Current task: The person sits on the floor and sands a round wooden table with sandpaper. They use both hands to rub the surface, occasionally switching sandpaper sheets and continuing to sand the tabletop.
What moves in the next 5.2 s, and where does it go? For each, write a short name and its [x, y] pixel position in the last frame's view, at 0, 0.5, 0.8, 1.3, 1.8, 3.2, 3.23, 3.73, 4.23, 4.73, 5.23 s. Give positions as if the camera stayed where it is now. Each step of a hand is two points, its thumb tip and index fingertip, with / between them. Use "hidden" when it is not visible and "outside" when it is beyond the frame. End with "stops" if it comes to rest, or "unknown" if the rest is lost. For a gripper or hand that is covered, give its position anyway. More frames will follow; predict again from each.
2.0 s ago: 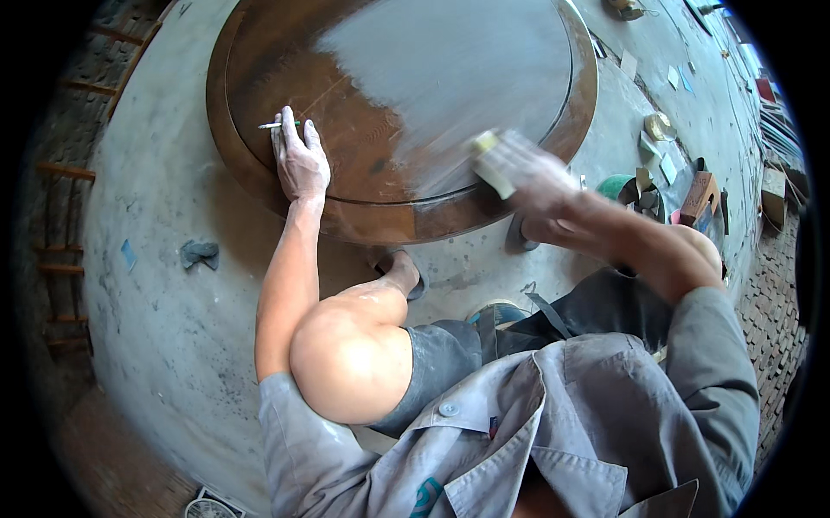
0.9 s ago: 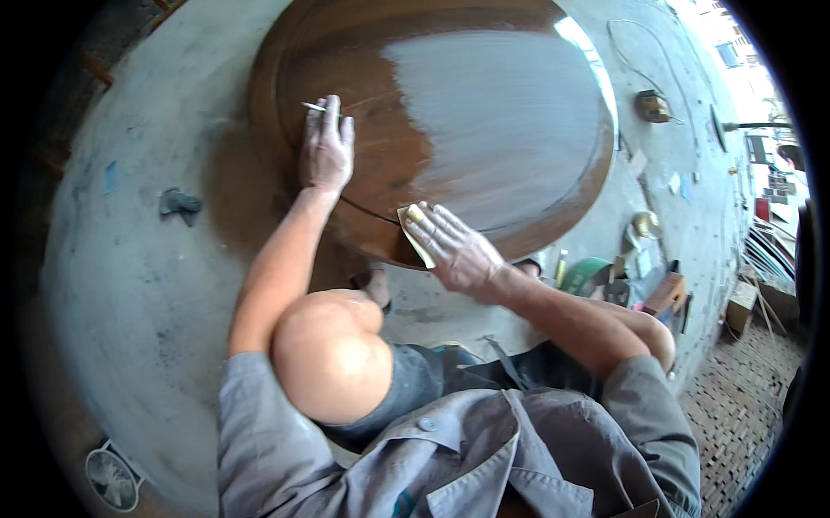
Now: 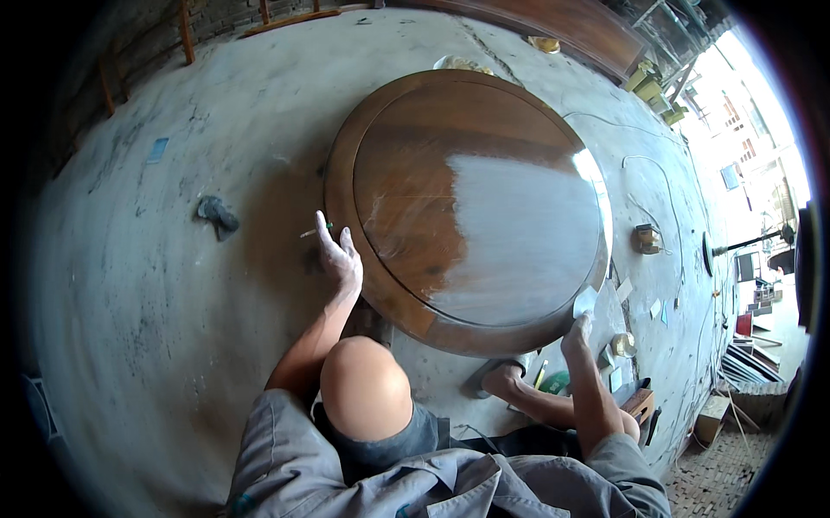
folded sandpaper sheet: [585, 302] [550, 309] [531, 312] [491, 333] [499, 331] [398, 287] [402, 289] [417, 291] [393, 273] [421, 276] [372, 258]
cigarette in a green holder: [314, 232] [272, 196] [500, 289] [587, 517] [610, 442] stops
left hand: [346, 229]/[317, 212] [300, 198]/[281, 180] [538, 310]/[532, 254] outside [574, 461]/[594, 408] [410, 299]/[396, 272] [421, 304]/[408, 276] [434, 304]/[416, 275] [419, 280]/[394, 259] [438, 285]/[414, 261] [405, 263]/[379, 242]
right hand: [588, 311]/[580, 311] [554, 317]/[546, 313] [548, 319]/[544, 320] [500, 326]/[506, 324] [508, 325]/[511, 319] [558, 252]/[566, 233] [558, 252]/[566, 233] unknown

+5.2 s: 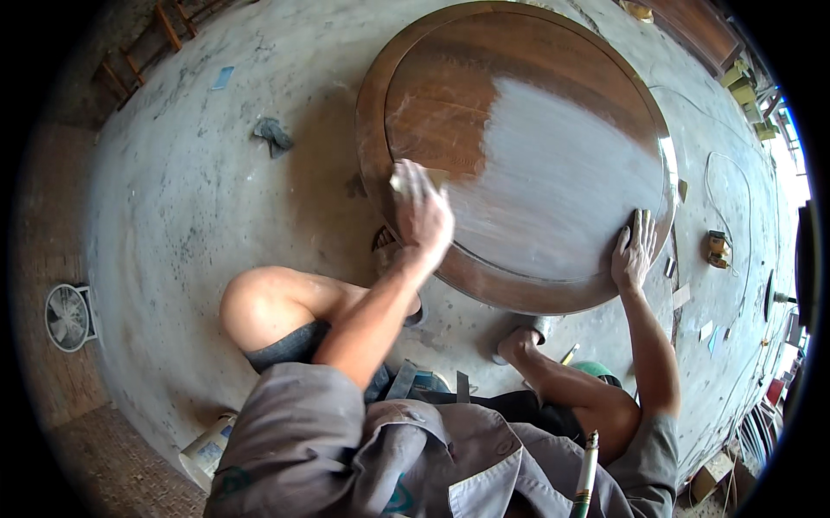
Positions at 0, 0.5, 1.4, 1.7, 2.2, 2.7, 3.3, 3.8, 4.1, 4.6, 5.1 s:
folded sandpaper sheet: [418, 181] [488, 206] [472, 98] [498, 104] [430, 77] [437, 71] [514, 104] [448, 82] [501, 110] [415, 89] [472, 105]
left hand: [453, 193]/[427, 166] [498, 214]/[475, 182] [500, 113]/[486, 95] [511, 113]/[500, 94] [477, 85]/[460, 71] [467, 76]/[454, 69] [509, 104]/[499, 91] [476, 92]/[475, 92] [505, 116]/[497, 103] [459, 96]/[453, 90] [476, 112]/[471, 106]

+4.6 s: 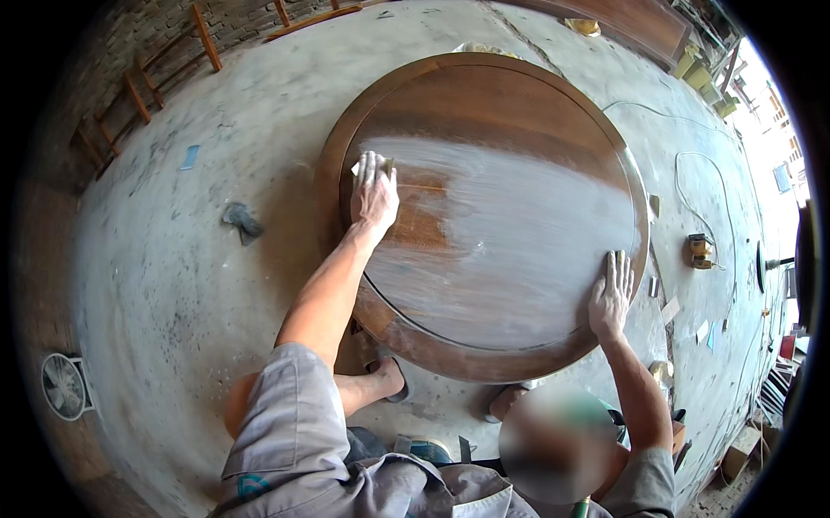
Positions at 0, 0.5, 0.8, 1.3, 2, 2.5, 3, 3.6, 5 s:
folded sandpaper sheet: [372, 168] [430, 177] [370, 177] [448, 196] [422, 192] [469, 216] [394, 198] [447, 220] [343, 225]
left hand: [416, 169]/[410, 163] [434, 185]/[430, 178] [411, 182]/[408, 172] [456, 199]/[448, 185] [428, 202]/[426, 193] [473, 221]/[464, 203] [407, 211]/[404, 199] [452, 221]/[443, 207] [382, 233]/[376, 218]

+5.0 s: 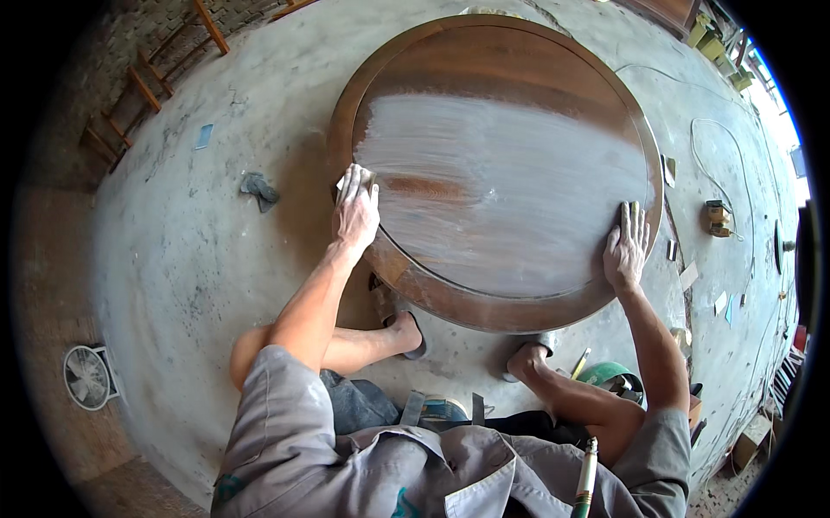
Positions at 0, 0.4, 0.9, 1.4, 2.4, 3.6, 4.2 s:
folded sandpaper sheet: [355, 181] [359, 189] [445, 198] [390, 195] [386, 198] [334, 192] [442, 248]
left hand: [395, 187]/[388, 174] [396, 199]/[394, 185] [454, 209]/[449, 190] [404, 209]/[401, 187] [400, 216]/[397, 189] [344, 197]/[348, 208] [431, 252]/[444, 271]
right hand: [619, 230]/[628, 204] [613, 230]/[625, 205] [610, 228]/[623, 203] [625, 181]/[640, 167] [626, 223]/[639, 201] [638, 255]/[644, 248] [440, 259]/[421, 256]

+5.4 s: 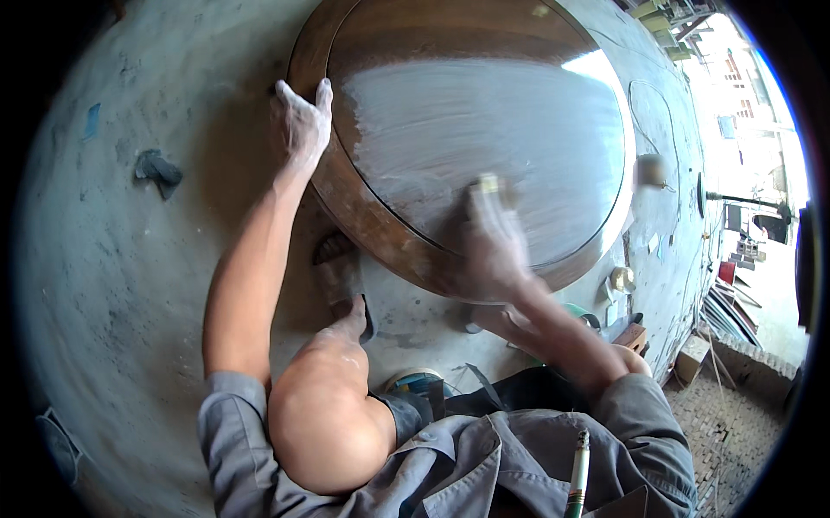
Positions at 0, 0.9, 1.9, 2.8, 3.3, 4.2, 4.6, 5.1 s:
folded sandpaper sheet: [492, 197] [427, 228] [526, 180] [462, 152] [363, 159] [459, 89] [457, 77] [364, 98]
left hand: [333, 80]/[280, 82] [341, 70]/[292, 79] [333, 74]/[288, 85] [331, 78]/[294, 87] stops
right hand: [482, 228]/[488, 187] [443, 253]/[439, 206] [487, 207]/[487, 161] [449, 189]/[449, 144] [380, 191]/[365, 144] [426, 133]/[412, 96] [434, 111]/[427, 88] [371, 126]/[363, 97]

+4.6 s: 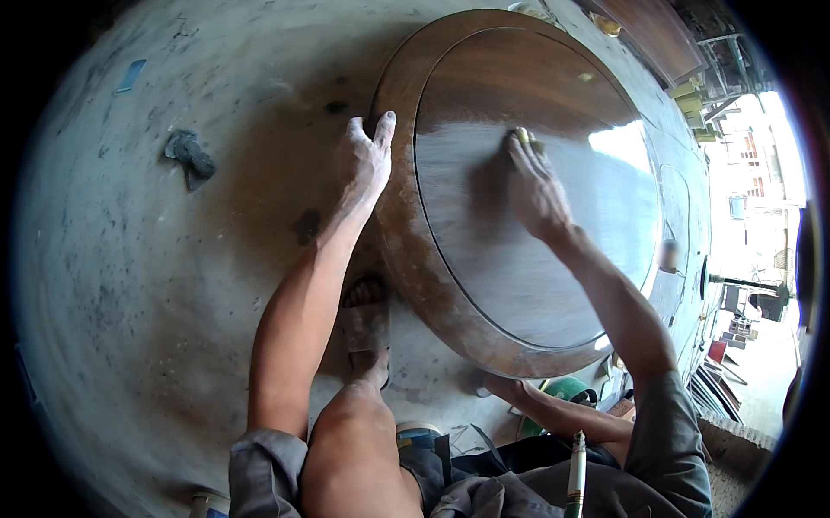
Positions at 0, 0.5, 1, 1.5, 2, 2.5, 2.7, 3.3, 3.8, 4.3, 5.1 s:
folded sandpaper sheet: [525, 149] [432, 150] [425, 175] [533, 173] [510, 199] [411, 223] [556, 215] [477, 241] [419, 266] [473, 283] [471, 312]
left hand: [390, 114]/[354, 121] [390, 114]/[358, 121] [383, 116]/[354, 124] [382, 115]/[354, 123] [389, 113]/[359, 120] [383, 113]/[360, 123] [379, 114]/[353, 121] [376, 112]/[354, 123] [375, 111]/[353, 123] [372, 107]/[349, 118] [401, 129]/[393, 95]
right hand: [497, 179]/[492, 153] [434, 181]/[430, 148] [448, 209]/[434, 176] [506, 206]/[502, 165] [492, 230]/[484, 190] [435, 256]/[428, 205] [519, 248]/[525, 203] [474, 280]/[480, 237] [430, 299]/[430, 249] [482, 309]/[489, 264] [476, 335]/[480, 296]

